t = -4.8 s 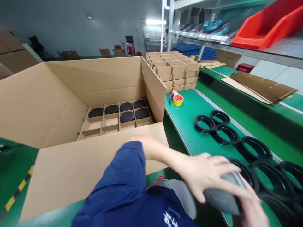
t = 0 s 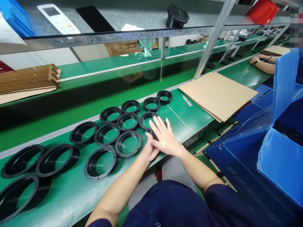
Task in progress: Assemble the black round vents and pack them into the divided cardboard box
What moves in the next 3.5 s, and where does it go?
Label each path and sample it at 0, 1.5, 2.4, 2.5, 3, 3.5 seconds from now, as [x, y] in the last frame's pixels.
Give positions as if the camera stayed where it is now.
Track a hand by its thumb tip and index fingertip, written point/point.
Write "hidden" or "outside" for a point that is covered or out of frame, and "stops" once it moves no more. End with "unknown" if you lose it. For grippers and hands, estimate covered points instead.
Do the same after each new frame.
black round vent cover: [154, 134] [162, 134] [162, 133] [161, 134] [167, 98] [169, 101]
left hand: [148, 129]/[162, 126] [148, 125]/[163, 126] [148, 126]/[163, 127] [149, 127]/[164, 128] [155, 128]/[165, 128] [156, 128]/[167, 129]
right hand: [151, 136]/[150, 119] [176, 129]/[166, 128] [173, 137]/[165, 128] [168, 146]/[162, 134] [161, 107]/[167, 91] [164, 108]/[168, 96]

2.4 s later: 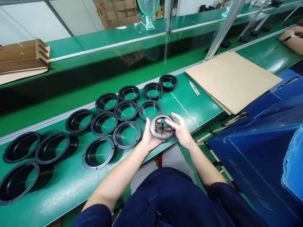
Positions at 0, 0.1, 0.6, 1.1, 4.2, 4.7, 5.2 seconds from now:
black round vent cover: [162, 127] [162, 127] [170, 85] [172, 88] hidden hidden hidden
left hand: [148, 118]/[164, 119] [149, 119]/[166, 120] [155, 120]/[167, 119] [156, 120]/[169, 122] unknown
right hand: [176, 132]/[166, 121] [169, 141]/[163, 127] [162, 96]/[171, 76] [167, 97]/[172, 83] outside/[85, 225] [105, 208]/[102, 206] [212, 202]/[204, 184]

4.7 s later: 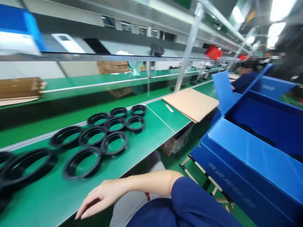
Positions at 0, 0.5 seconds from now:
right hand: [83, 222]/[79, 223] [186, 174]/[179, 165]

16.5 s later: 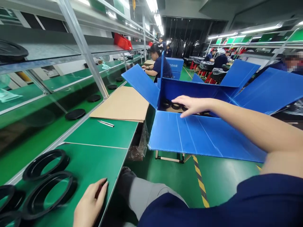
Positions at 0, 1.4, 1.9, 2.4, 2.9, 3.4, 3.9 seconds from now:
black flanged vent ring: hidden [180, 114] [151, 121] [114, 128] [105, 153] [102, 157] [102, 157]
black flanged vent ring: hidden hidden hidden [86, 111] [90, 140] [95, 142] [95, 142]
black round vent cover: [75, 114] [75, 114] [75, 114] [75, 114] [75, 114] [75, 114] [37, 135]
left hand: [106, 186]/[106, 183] [173, 146]/[177, 139] [174, 148]/[178, 141] [152, 173]/[151, 155] outside/[95, 225] unknown

